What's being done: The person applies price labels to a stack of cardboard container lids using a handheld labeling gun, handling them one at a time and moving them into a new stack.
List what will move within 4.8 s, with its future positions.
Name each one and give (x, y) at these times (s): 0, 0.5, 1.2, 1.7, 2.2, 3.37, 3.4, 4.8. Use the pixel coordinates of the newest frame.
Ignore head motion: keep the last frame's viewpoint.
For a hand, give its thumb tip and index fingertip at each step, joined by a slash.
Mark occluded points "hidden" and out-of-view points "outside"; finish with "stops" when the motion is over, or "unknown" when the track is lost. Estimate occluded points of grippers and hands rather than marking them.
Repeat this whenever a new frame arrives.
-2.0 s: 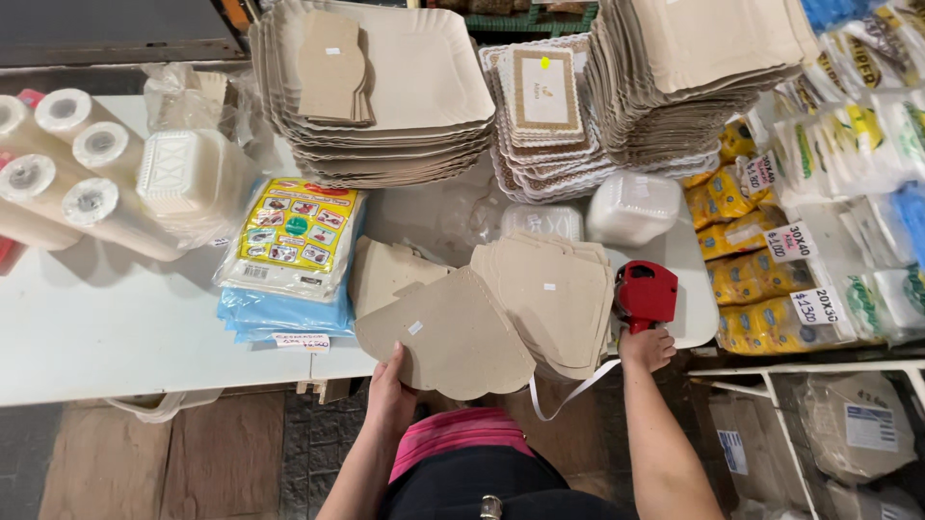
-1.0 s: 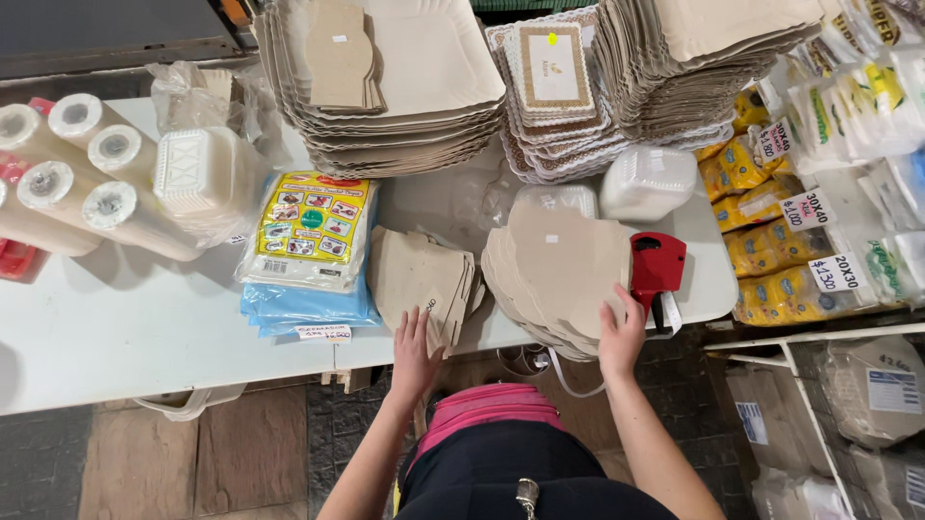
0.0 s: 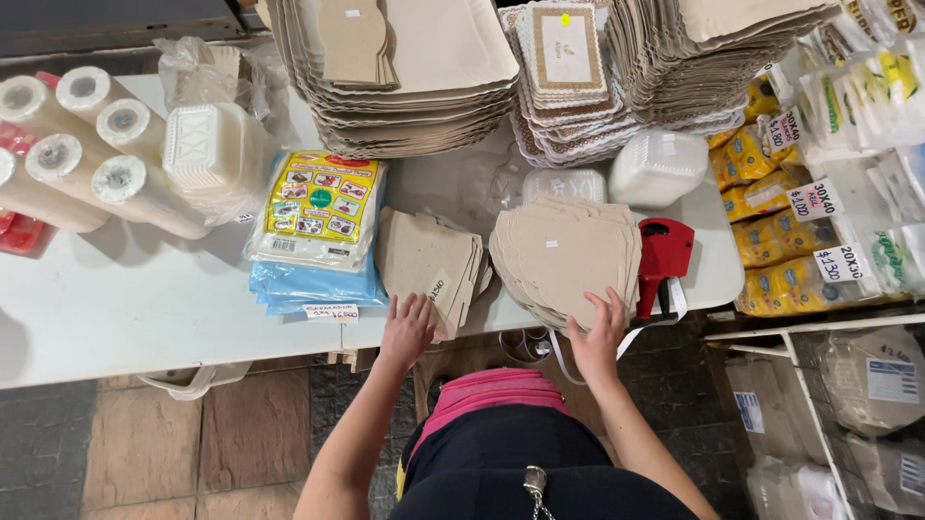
red labeling gun: (665, 256) (665, 256) (665, 256) (665, 256) (665, 256) (739, 344) (733, 348) (724, 381)
cardboard lid with handwritten price: (428, 264) (428, 264) (430, 257) (460, 274) (517, 280) (566, 274) (569, 276) (625, 263)
left hand: (436, 324)/(433, 297) (432, 318)/(433, 296) (452, 309)/(440, 278) (456, 332)/(463, 314) (475, 281)/(468, 285) (498, 278)/(496, 287) (500, 278)/(500, 285) (550, 254)/(545, 260)
right hand: (569, 319)/(587, 293) (554, 324)/(566, 299) (551, 326)/(560, 303) (486, 285)/(483, 295) (549, 314)/(543, 296) (666, 366)/(666, 361) (657, 366)/(653, 365) (687, 413)/(697, 427)

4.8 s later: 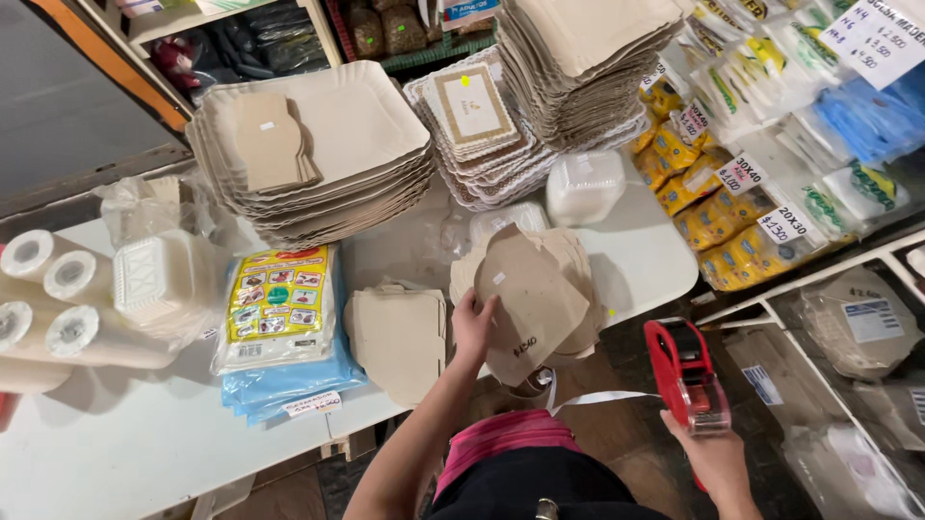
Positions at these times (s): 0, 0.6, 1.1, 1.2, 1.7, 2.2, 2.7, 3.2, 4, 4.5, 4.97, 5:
red labeling gun: (685, 376) (663, 315) (617, 268) (616, 267) (605, 269) (605, 269) (612, 267) (636, 274) (544, 335) (509, 346) (649, 320) (657, 312)
cardboard lid with handwritten price: (528, 303) (510, 295) stops
plain brown cardboard lid: (397, 341) (397, 341) (397, 341) (386, 348) (351, 323) (446, 322) (375, 349) (409, 345) (457, 314) (465, 310) (420, 329) (415, 330)
left hand: (494, 298)/(492, 304) (448, 380)/(416, 342) (440, 398)/(422, 370) (430, 395)/(425, 380) (361, 337)/(361, 336) (410, 316)/(407, 317) (354, 371)/(352, 376) (388, 349)/(375, 349) (445, 315)/(445, 314) (445, 316)/(452, 336) (377, 338)/(384, 346) (372, 344)/(378, 346)
right hand: (664, 416)/(681, 426) (647, 353)/(672, 343) (602, 301)/(638, 301) (599, 301)/(636, 300) (615, 281)/(646, 265) (511, 306)/(514, 298) (604, 315)/(634, 301) (633, 323)/(630, 314) (530, 381)/(533, 379) (504, 388)/(519, 360) (635, 370)/(644, 345) (642, 361)/(655, 337)

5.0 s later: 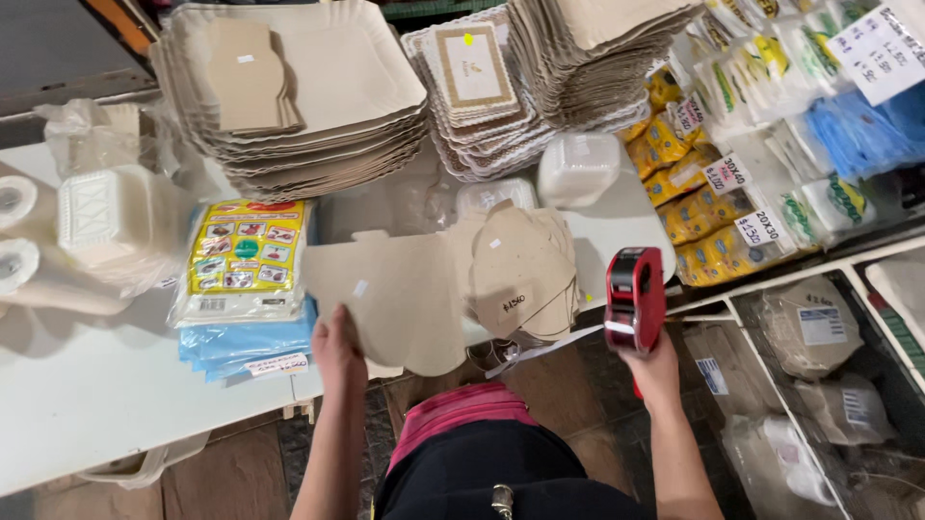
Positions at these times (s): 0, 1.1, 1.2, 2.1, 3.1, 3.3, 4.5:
red labeling gun: (634, 299) (613, 246) stops
plain brown cardboard lid: (390, 296) (378, 347) (387, 339) (474, 301) (504, 280) stops
plain brown cardboard lid: hidden hidden hidden (369, 306) (369, 306) (369, 300) (437, 310)
left hand: (342, 307)/(348, 310) (321, 361)/(326, 351) (329, 348)/(337, 344) (423, 296)/(416, 284) (409, 373)/(399, 342) (379, 347)/(383, 337) (426, 340)/(425, 327)
right hand: (613, 346)/(628, 324) (500, 310)/(529, 265) (475, 340)/(493, 283) (525, 311)/(537, 272) (562, 292)/(594, 267) (514, 319)/(522, 292) (476, 312)/(515, 273)

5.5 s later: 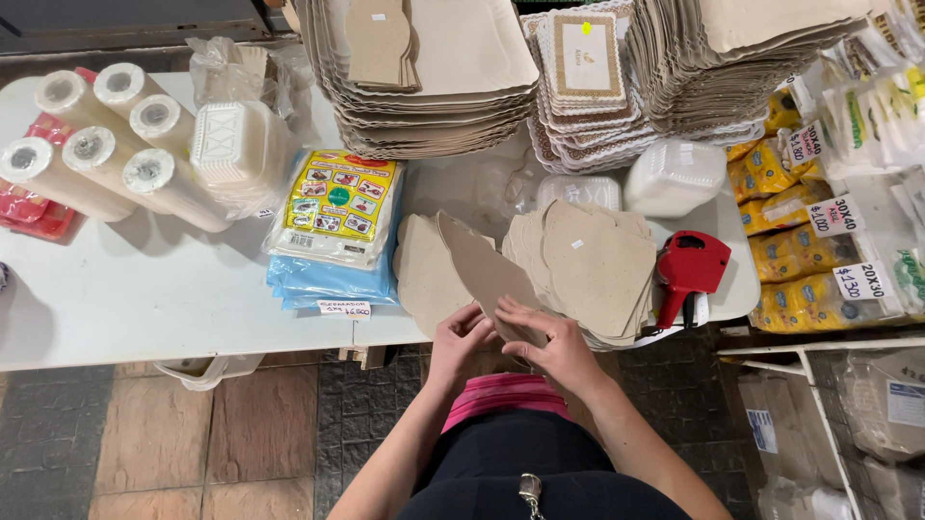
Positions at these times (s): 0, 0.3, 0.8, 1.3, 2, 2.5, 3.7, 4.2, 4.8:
red labeling gun: (694, 264) (694, 264) (694, 264) (694, 264) (694, 264) (694, 264) (691, 331) (602, 321) (724, 320)
plain brown cardboard lid: (488, 277) (492, 276) (480, 267) (546, 253) (563, 270) (560, 263) (528, 252) (569, 248) (495, 258)
left hand: (496, 317)/(495, 297) (488, 316)/(491, 303) (491, 319)/(485, 294) (453, 301)/(423, 266) (523, 287)/(519, 292) (529, 292)/(523, 297) (501, 274)/(505, 277) (534, 294)/(526, 306) (468, 277)/(462, 271)
right hand: (496, 348)/(493, 312) (513, 325)/(500, 302) (516, 321)/(500, 305) (597, 290)/(593, 272) (576, 316)/(589, 320) (607, 289)/(613, 299) (637, 361)/(629, 369) (583, 367)/(595, 341) (695, 356)/(705, 361)

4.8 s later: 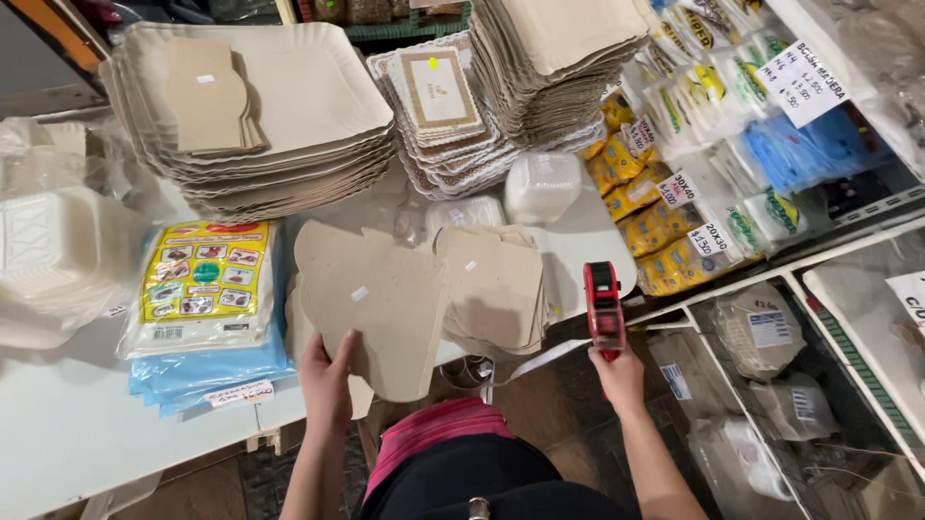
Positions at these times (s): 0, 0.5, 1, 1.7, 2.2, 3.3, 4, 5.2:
red labeling gun: (604, 306) (581, 266) (574, 268) (574, 268) (574, 268) (570, 265) (609, 305) (521, 365)
plain brown cardboard lid: (376, 306) (345, 351) (363, 339) (502, 294) (496, 286) stops
plain brown cardboard lid: (329, 345) (329, 345) (329, 345) (329, 345) (329, 345) (372, 341) (365, 323) (402, 303)
left hand: (351, 333)/(346, 327) (325, 383)/(318, 368) (348, 366)/(342, 364) (387, 393)/(355, 355) (353, 391)/(351, 353) (349, 356)/(358, 361) (342, 344)/(352, 339) (366, 325)/(384, 329)
right hand: (588, 346)/(598, 348) (565, 297)/(590, 297) (580, 282)/(602, 274) (517, 314)/(545, 291) (475, 344)/(489, 308) (553, 301)/(585, 292) (588, 362)/(575, 341) (516, 406)/(527, 373)

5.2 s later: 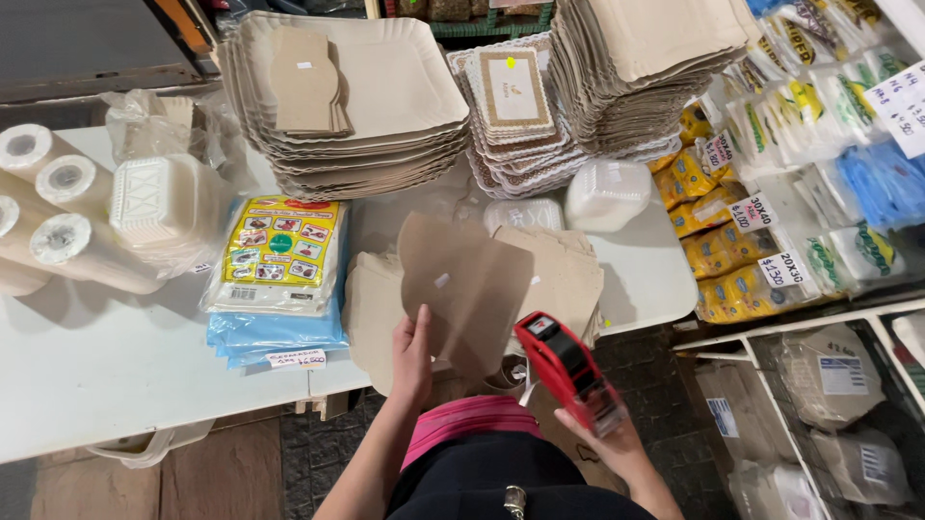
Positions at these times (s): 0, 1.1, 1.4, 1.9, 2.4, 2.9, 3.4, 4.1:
red labeling gun: (568, 371) (623, 275) stops
plain brown cardboard lid: (462, 293) (394, 333) (439, 311) (551, 287) (539, 290) stops
plain brown cardboard lid: hidden hidden hidden (404, 312) (397, 317) (438, 332) (434, 326) (412, 295)
left hand: (423, 310)/(439, 317) (358, 355)/(369, 344) (408, 323)/(422, 327) (423, 379)/(407, 346) (397, 393)/(400, 368) (464, 386)/(458, 370) (459, 366)/(435, 361) (422, 354)/(417, 353)
right hand: (559, 411)/(572, 381) (606, 304)/(629, 308) (568, 307)/(592, 274) (573, 305)/(592, 279) (524, 350)/(552, 306) (452, 332)/(459, 309) (441, 343)/(451, 303) (493, 335)/(488, 308)

